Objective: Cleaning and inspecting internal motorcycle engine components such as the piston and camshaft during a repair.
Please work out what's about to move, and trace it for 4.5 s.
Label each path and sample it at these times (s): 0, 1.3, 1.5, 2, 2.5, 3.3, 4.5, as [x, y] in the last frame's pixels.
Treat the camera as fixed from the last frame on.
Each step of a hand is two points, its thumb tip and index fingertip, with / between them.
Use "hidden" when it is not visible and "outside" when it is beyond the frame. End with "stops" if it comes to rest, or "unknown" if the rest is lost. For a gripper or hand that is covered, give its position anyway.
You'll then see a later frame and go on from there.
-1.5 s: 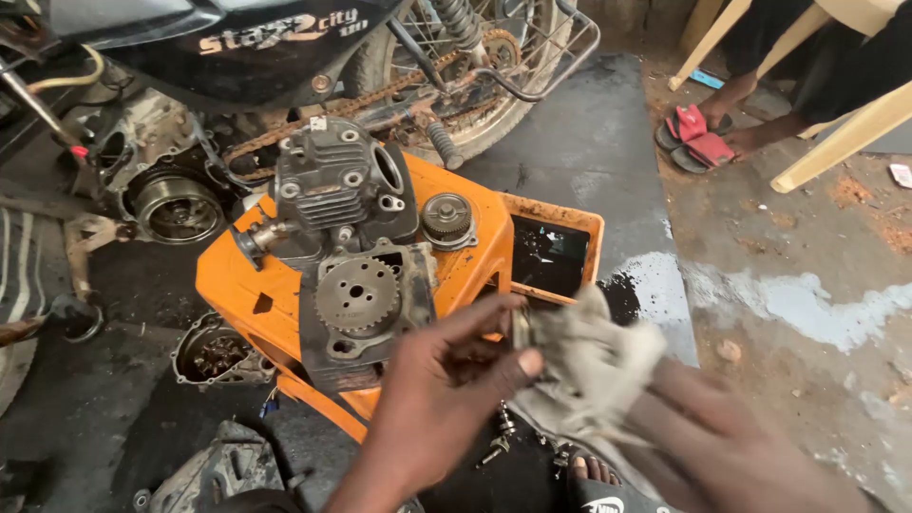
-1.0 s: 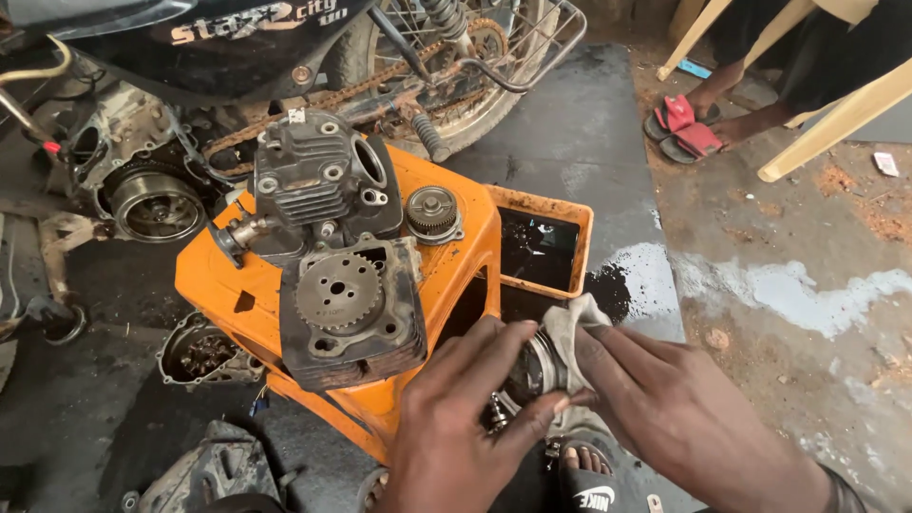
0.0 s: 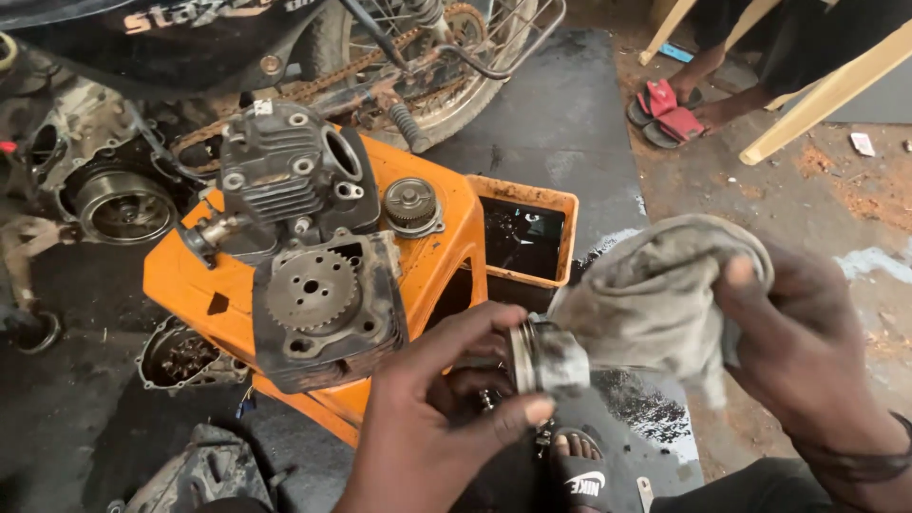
metal piston: [547, 358] [524, 334] [518, 328] [497, 312] [543, 346] [428, 291] [247, 234]
dirty white rag: [663, 296] [618, 291] [588, 319] [618, 292] [601, 315] [611, 396] [445, 344]
flat toothed cam sprocket: [311, 289] [311, 289] [311, 289] [311, 289] [311, 289] [311, 289] [352, 277]
left hand: [546, 405]/[522, 315] [526, 367]/[518, 304] [533, 370]/[514, 295] [512, 346]/[483, 281] [565, 385]/[532, 310] [441, 343]/[394, 255] [274, 258]/[221, 216]
right hand: [734, 266]/[676, 236] [614, 308]/[608, 264] [575, 358]/[568, 304] [592, 327]/[607, 269] [593, 321]/[585, 290] [625, 376]/[597, 340] [351, 331]/[341, 230]

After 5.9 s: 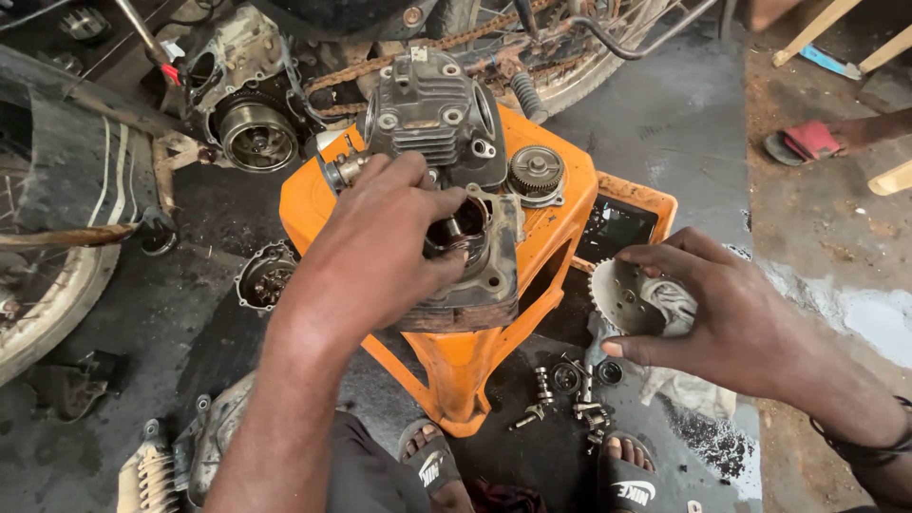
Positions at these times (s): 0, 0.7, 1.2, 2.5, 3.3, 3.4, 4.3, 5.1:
metal piston: [459, 222] [463, 225] [470, 223] [483, 218] [503, 225] [501, 224] [481, 219] [478, 229]
dirty white rag: [681, 359] [665, 355] [602, 235] [541, 275] [546, 274] [542, 275] [525, 279] [517, 290]
flat toothed cam sprocket: [624, 296] [610, 292] [540, 152] [514, 169] stops
left hand: [462, 266]/[457, 191] [467, 264]/[474, 189] [473, 259]/[452, 185] [460, 269]/[446, 197] [467, 276]/[434, 180] [473, 271]/[440, 174] [488, 327]/[448, 189] [497, 323]/[439, 191]
right hand: [615, 356]/[626, 257] [603, 354]/[610, 251] [524, 198]/[561, 125] [476, 258]/[451, 185] [514, 257]/[473, 195] [507, 257]/[470, 194] [483, 254]/[462, 193] [471, 268]/[454, 202]

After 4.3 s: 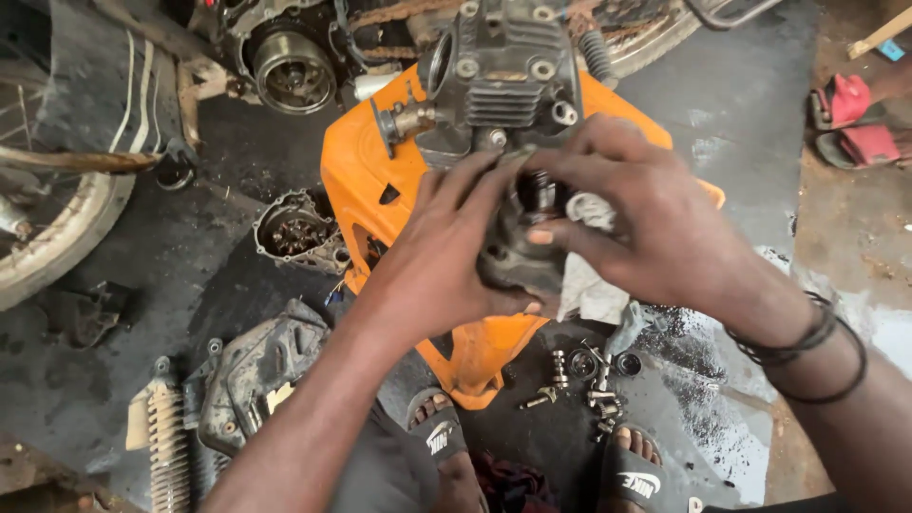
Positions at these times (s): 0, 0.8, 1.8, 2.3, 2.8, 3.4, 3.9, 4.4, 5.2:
metal piston: [540, 195] [535, 207] [482, 209] stops
dirty white rag: [590, 271] [580, 283] [697, 369] [856, 293] [784, 289] [812, 275] [827, 318] [723, 395] [586, 371]
steel camshaft: [560, 369] [560, 369] [560, 369] [560, 369] [571, 358] [582, 348] [630, 375] [643, 387] [690, 430]
left hand: [530, 315]/[512, 156] [539, 312]/[498, 157] [655, 386]/[660, 339] [550, 429]/[546, 404] [581, 383]/[558, 370] [579, 354]/[566, 365] [611, 409]/[608, 412] [628, 449]/[635, 390] [674, 499]/[677, 438]
right hand: [544, 236]/[533, 163] [529, 250]/[521, 172] [681, 395]/[672, 303] [811, 298]/[828, 252] [771, 307]/[772, 249] [801, 294]/[790, 237] [863, 297]/[843, 307] [749, 350]/[719, 343] [607, 461]/[591, 444]

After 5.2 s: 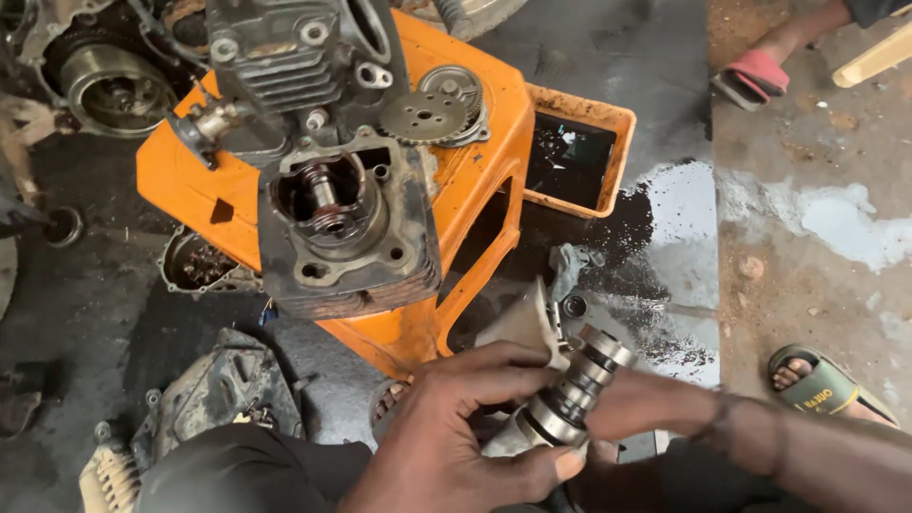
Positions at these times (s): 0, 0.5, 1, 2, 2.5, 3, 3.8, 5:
dirty white rag: [524, 331] [657, 312] [579, 402] [591, 402] [624, 318] [558, 410] [553, 403] [589, 406]
steel camshaft: [576, 388] [518, 388] [542, 491] [567, 434] [622, 436] [540, 419] [509, 429] hidden
left hand: [569, 466]/[574, 396] [531, 449]/[530, 389] [558, 473]/[547, 389] [551, 441]/[547, 383] [556, 449]/[551, 389] [527, 416]/[509, 345] [525, 402]/[522, 350] [534, 408]/[554, 385]
right hand: [559, 415]/[543, 401] [553, 317]/[533, 273] [625, 425]/[567, 366] [619, 407]/[629, 387] [619, 323]/[598, 279] [594, 404]/[545, 349] [588, 427]/[554, 366] [610, 424]/[577, 374]

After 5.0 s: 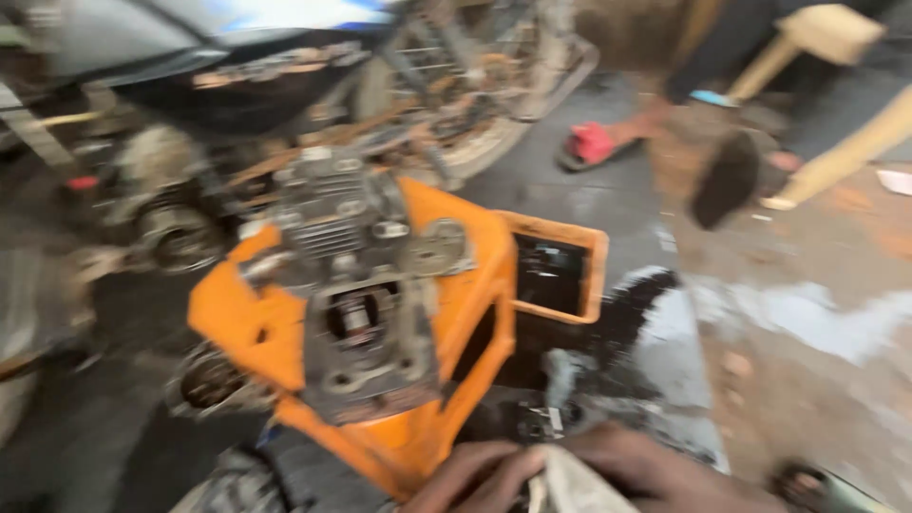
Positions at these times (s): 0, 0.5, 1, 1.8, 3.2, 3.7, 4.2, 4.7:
dirty white rag: [573, 487] outside [562, 490] [564, 468] [504, 469] [552, 503] [541, 499] [482, 448]
steel camshaft: hidden hidden [513, 472] [574, 385] hidden hidden hidden hidden
left hand: [519, 490]/[533, 465] outside/[550, 496] [523, 490]/[513, 435] [503, 471]/[500, 426] [478, 448]/[468, 420] outside/[515, 508] [508, 482]/[498, 478] [463, 439]/[472, 416]
right hand: [593, 503]/[559, 457] outside/[554, 499] [570, 499]/[551, 468] [574, 439]/[541, 378] outside/[519, 472] outside outside/[502, 494] outside/[500, 481]

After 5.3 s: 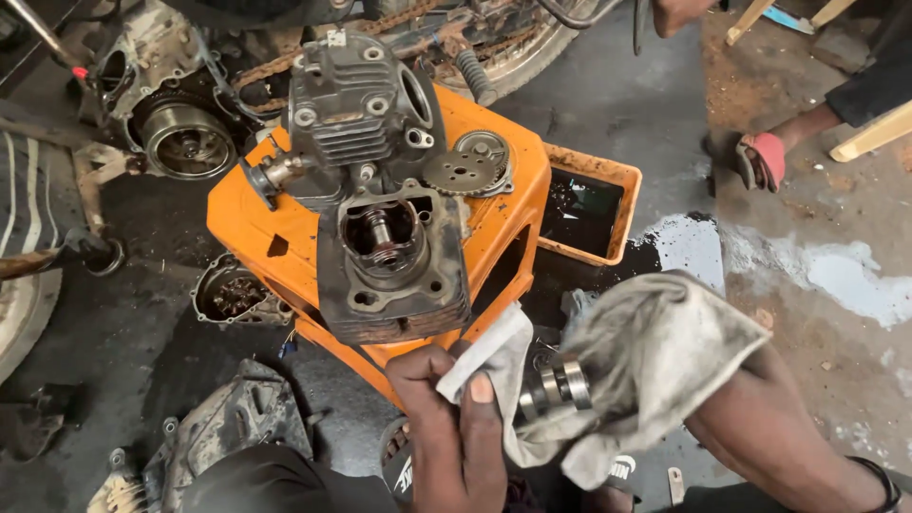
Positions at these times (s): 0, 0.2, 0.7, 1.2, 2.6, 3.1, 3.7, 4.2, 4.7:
dirty white rag: [627, 363] [588, 411] [552, 390] [608, 423] hidden hidden [583, 392] [557, 391] [546, 384]
left hand: [477, 382]/[460, 367] [498, 377]/[470, 353] [517, 382]/[492, 354] [577, 449]/[554, 389] unknown
right hand: [670, 384]/[663, 324] [625, 420]/[629, 345] [584, 426]/[560, 361] [589, 415]/[586, 361] unknown

